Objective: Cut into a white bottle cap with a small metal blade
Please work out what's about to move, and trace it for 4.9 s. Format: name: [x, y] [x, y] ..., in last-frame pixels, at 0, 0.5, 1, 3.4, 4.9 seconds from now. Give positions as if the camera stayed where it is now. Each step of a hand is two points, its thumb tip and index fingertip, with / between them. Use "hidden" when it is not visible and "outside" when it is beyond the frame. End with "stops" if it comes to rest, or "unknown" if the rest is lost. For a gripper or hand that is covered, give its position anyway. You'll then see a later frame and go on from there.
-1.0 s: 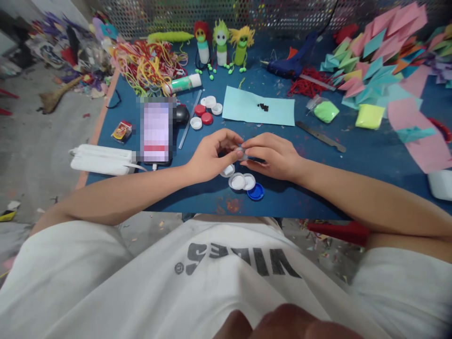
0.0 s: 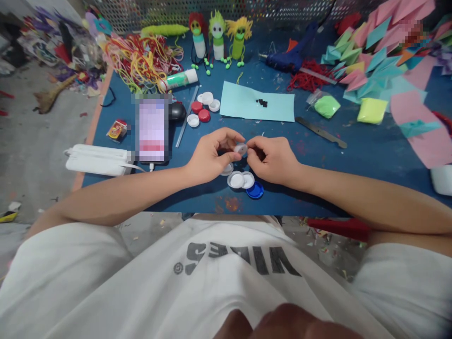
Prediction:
white bottle cap: [241, 149] [240, 151] [241, 147] [228, 135] [236, 141]
small metal blade: [321, 133] [321, 133] [321, 133] [322, 131] [239, 149]
left hand: [247, 156]/[242, 143] [247, 156]/[244, 148] [249, 150]/[241, 141] [240, 145]/[235, 130] [245, 159]/[240, 139]
right hand: [249, 153]/[247, 154] [249, 153]/[247, 157] [251, 150]/[247, 154] [317, 139]/[327, 123] [245, 159]/[251, 171]

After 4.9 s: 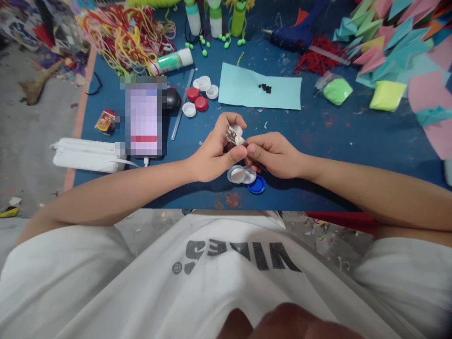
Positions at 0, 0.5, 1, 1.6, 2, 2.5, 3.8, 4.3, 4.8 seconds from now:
white bottle cap: [237, 132] [238, 137] [238, 140] [240, 144] [241, 145] [243, 150] [243, 149] [239, 143] [240, 146]
small metal blade: [240, 141] [239, 146] [240, 149] [238, 153] [240, 150] [238, 157] [239, 152] [245, 146] [238, 154]
left hand: [246, 152]/[241, 130] [244, 161]/[246, 133] [243, 171]/[244, 141] [245, 174]/[245, 144] [247, 175]/[243, 148] [247, 183]/[247, 149] [248, 173]/[242, 152] [248, 164]/[238, 147] [255, 177]/[234, 145]
right hand: [246, 153]/[253, 165] [245, 157]/[257, 168] [246, 160]/[249, 172] [242, 161]/[252, 175] [243, 160]/[253, 174] [244, 167]/[252, 178] [244, 163]/[253, 176] [253, 151]/[255, 168] [245, 159]/[256, 173]

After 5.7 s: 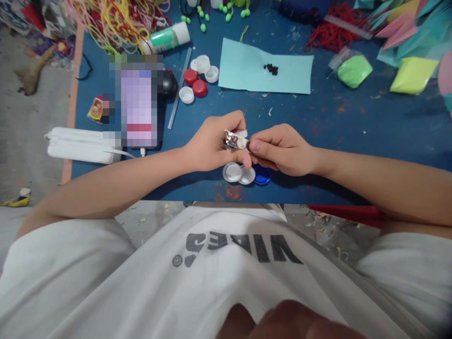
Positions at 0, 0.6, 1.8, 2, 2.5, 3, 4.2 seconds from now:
small metal blade: [241, 142] [242, 146] [238, 147] [239, 144] [269, 113] [256, 152] [260, 151]
left hand: [254, 169]/[231, 140] [247, 171]/[232, 140] [259, 172]/[229, 145] [258, 167]/[230, 144] [257, 156]/[235, 142] [259, 143]/[247, 140] [260, 142]/[247, 138]
right hand: [247, 153]/[259, 165] [250, 153]/[258, 166] [248, 154]/[251, 167] [249, 155]/[252, 166] [250, 138]/[250, 132] [253, 140]/[253, 136] [255, 138]/[253, 134]

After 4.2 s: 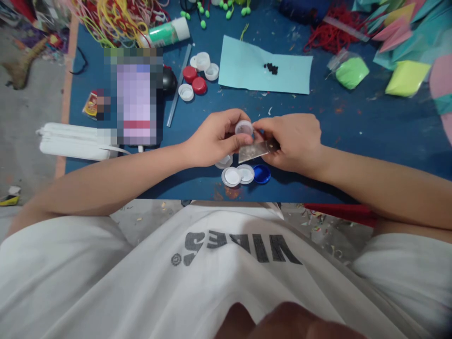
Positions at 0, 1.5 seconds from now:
small metal blade: [260, 150] [244, 138]
left hand: [261, 140]/[247, 136] [254, 131]/[242, 134]
right hand: [255, 137]/[253, 133] [255, 145]/[256, 157]

